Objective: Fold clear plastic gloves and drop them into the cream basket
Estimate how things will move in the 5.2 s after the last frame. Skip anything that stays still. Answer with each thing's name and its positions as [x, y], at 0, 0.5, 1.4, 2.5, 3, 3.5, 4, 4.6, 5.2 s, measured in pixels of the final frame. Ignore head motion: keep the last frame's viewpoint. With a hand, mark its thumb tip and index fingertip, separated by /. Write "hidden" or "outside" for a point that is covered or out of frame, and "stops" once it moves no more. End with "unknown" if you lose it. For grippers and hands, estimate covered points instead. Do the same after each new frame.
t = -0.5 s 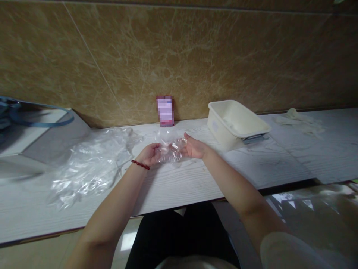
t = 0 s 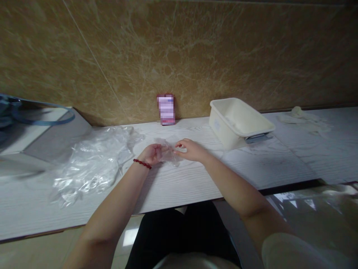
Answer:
clear plastic glove: [168, 152] [168, 151] [166, 148] [168, 142] [167, 142] [167, 142] [170, 148] stops
left hand: [163, 147]/[170, 146] [168, 147]/[170, 148] [160, 143]/[166, 138] [158, 140]/[164, 132] [157, 139]/[163, 131] [156, 138]/[163, 131] [160, 142]/[168, 136] [163, 148]/[168, 135] [157, 137]/[168, 139]
right hand: [175, 152]/[176, 148] [169, 148]/[169, 138] [171, 153]/[172, 152] [178, 145]/[180, 143] [180, 145]/[181, 145] [179, 143]/[182, 144] [180, 137]/[180, 140] [179, 142]/[178, 139] [186, 144]/[185, 141]

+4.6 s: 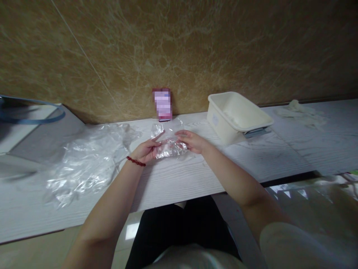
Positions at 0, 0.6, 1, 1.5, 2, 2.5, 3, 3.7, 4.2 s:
clear plastic glove: [169, 143] [169, 144] [170, 145] [169, 144] [169, 138] [168, 139] [170, 138] [196, 114] [234, 109]
left hand: [160, 145]/[165, 132] [154, 134]/[165, 136] [162, 137]/[165, 139] [162, 135]/[162, 138] [152, 133]/[157, 141] [152, 133]/[157, 138] [156, 132]/[157, 137] [167, 137]/[168, 133] [172, 140]/[172, 136]
right hand: [177, 138]/[176, 135] [184, 140]/[183, 137] [181, 139]/[180, 137] [176, 136]/[177, 138] [179, 130]/[179, 133] [176, 130]/[178, 132] [170, 145]/[173, 136] [202, 113]/[204, 110] [236, 110]/[240, 111]

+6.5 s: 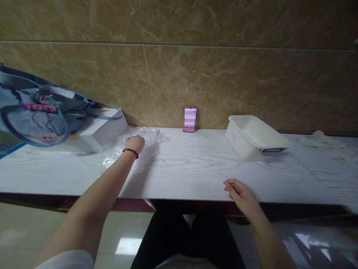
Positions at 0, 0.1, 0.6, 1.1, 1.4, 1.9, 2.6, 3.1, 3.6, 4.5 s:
clear plastic glove: hidden hidden [143, 145] [189, 163] [194, 165] [192, 162] [194, 159] [200, 156] [194, 150] [191, 155]
left hand: [145, 142]/[143, 144] [149, 142]/[146, 144] [149, 137]/[149, 139] [182, 138]/[186, 142] [180, 145]/[181, 147] [180, 157]/[179, 147] [181, 143]/[180, 136] [192, 152]/[189, 140] [181, 146]/[179, 140] [177, 145]/[174, 140]
right hand: [226, 184]/[224, 186] [225, 187]/[224, 189] [226, 194]/[224, 196] [211, 165]/[200, 168] [204, 159]/[203, 158] [202, 149]/[201, 149] [186, 165]/[189, 145] [203, 143]/[195, 147] [208, 138]/[201, 141] [209, 147]/[210, 147]

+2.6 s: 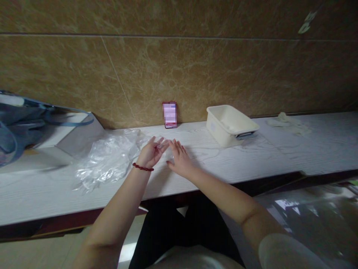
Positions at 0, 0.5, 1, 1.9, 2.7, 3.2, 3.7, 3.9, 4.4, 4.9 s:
clear plastic glove: [175, 154] [179, 151] [175, 145] [175, 151] [175, 149] [169, 147] [172, 122] [173, 136] [175, 148] [174, 147]
left hand: [161, 141]/[159, 134] [171, 148]/[168, 136] [162, 144]/[160, 138] [159, 143]/[156, 138] [176, 160]/[175, 148] [170, 159]/[172, 155] [162, 119]/[160, 119] [163, 134]/[163, 133] [161, 158]/[165, 156] [168, 152]/[170, 152]
right hand: [169, 161]/[169, 141] [180, 137]/[173, 142] [188, 132]/[181, 135] [191, 140]/[192, 140] [187, 159]/[186, 153] [184, 142]/[183, 142] [183, 116]/[183, 116] [187, 132]/[185, 131] [189, 160]/[187, 160] [179, 156]/[174, 155]

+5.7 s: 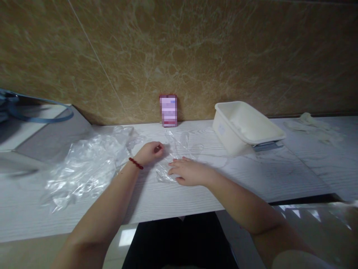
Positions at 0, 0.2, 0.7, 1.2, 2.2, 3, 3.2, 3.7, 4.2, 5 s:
left hand: [163, 151]/[164, 150] [159, 140]/[159, 141] [162, 143]/[159, 140] [162, 135]/[161, 136] [185, 167]/[185, 155] [182, 151]/[182, 151] [179, 153]/[178, 150] [171, 151]/[172, 147] [148, 142]/[145, 141] [154, 140]/[151, 136]
right hand: [178, 179]/[168, 176] [177, 179]/[169, 176] [177, 178]/[169, 177] [177, 178]/[170, 177] [199, 146]/[199, 147] [193, 144]/[189, 145] [195, 153]/[190, 150] [186, 169]/[186, 156] [180, 168]/[181, 157] [177, 163]/[175, 155]

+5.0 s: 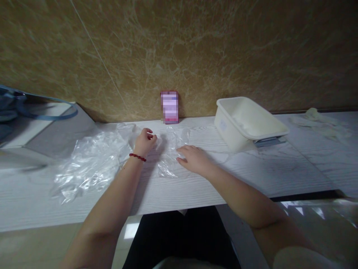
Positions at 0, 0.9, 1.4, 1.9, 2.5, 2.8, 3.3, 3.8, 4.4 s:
left hand: [155, 136]/[153, 133] [158, 147]/[160, 140] [160, 152]/[158, 142] [160, 151]/[160, 144] [161, 149]/[163, 142] [161, 150]/[163, 142] [161, 154]/[160, 141] [158, 145]/[161, 141] [161, 148]/[163, 142]
right hand: [178, 158]/[177, 151] [182, 149]/[180, 146] [166, 154]/[168, 145] [170, 147]/[167, 146] [169, 149]/[172, 141] [170, 145]/[171, 144] [172, 142]/[172, 140] [174, 142]/[172, 139] [175, 141]/[174, 138]

